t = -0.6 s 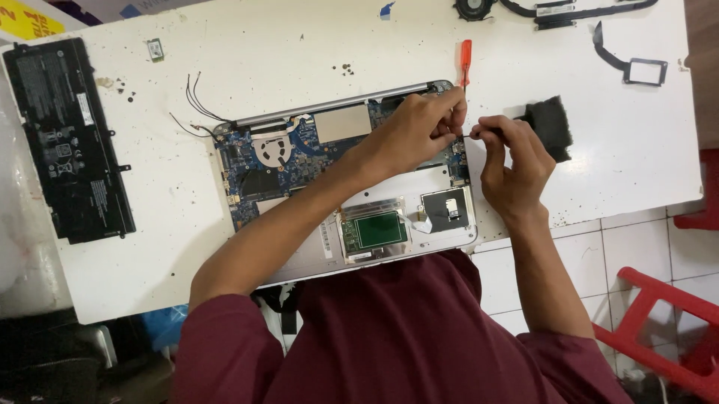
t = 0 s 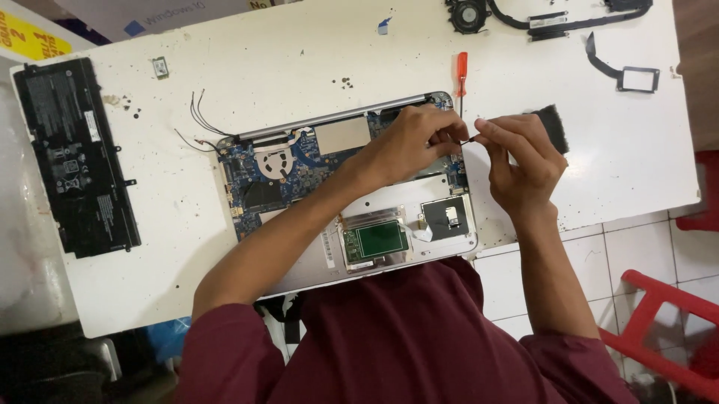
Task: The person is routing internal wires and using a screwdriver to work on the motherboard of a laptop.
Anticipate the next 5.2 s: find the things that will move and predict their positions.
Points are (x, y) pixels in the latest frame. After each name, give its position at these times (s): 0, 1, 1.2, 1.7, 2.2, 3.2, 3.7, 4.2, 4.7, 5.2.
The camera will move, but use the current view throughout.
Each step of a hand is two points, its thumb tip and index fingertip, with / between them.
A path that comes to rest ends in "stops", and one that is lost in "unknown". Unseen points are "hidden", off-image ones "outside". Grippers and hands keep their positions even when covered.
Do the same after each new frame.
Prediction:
black precision screwdriver: (482, 137) (488, 135) (491, 138) (490, 136) (483, 130) (515, 138) (524, 132) (490, 120) (505, 170) (515, 187)
left hand: (459, 151)/(462, 143) (479, 138)/(475, 141) (481, 142)/(477, 140) (478, 136)/(477, 140) (477, 135)/(471, 142) (427, 145)/(447, 153) (407, 136)/(436, 123) (332, 84)/(335, 76) (430, 153)/(434, 150) (468, 169)/(476, 166)
right hand: (480, 126)/(476, 125) (470, 135)/(479, 128) (471, 133)/(487, 129) (466, 134)/(480, 126) (476, 130)/(482, 129) (540, 125)/(542, 144) (573, 118)/(555, 140) (516, 119)/(512, 128) (530, 177)/(536, 170) (553, 201)/(554, 193)

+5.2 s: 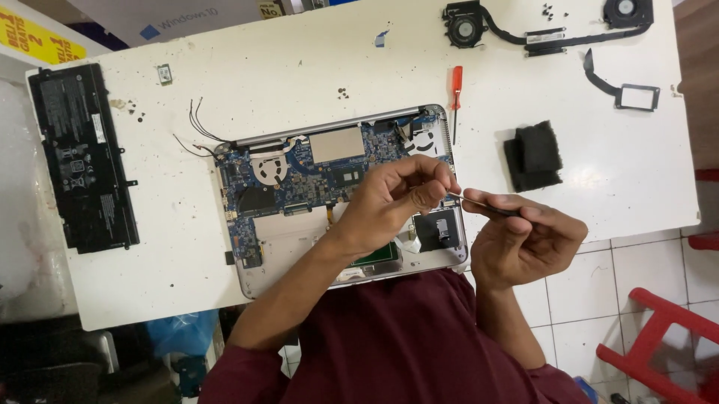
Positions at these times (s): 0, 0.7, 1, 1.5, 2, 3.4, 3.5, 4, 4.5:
black precision screwdriver: (491, 208) (497, 197) (487, 177) (476, 169) (467, 169) (494, 180) (498, 186) (514, 194) (509, 202)
left hand: (444, 188)/(452, 185) (461, 182)/(461, 183) (462, 169)/(460, 170) (447, 168)/(452, 174) (443, 172)/(447, 175) (462, 179)/(452, 177) (464, 177)/(457, 178) (462, 182)/(458, 177) (463, 186)/(451, 164)
right hand: (525, 224)/(530, 215) (514, 199)/(540, 204) (482, 174)/(496, 173) (468, 170)/(477, 168) (462, 170)/(469, 168) (505, 173)/(514, 170) (512, 184)/(525, 181) (536, 195)/(548, 196) (528, 208)/(546, 210)

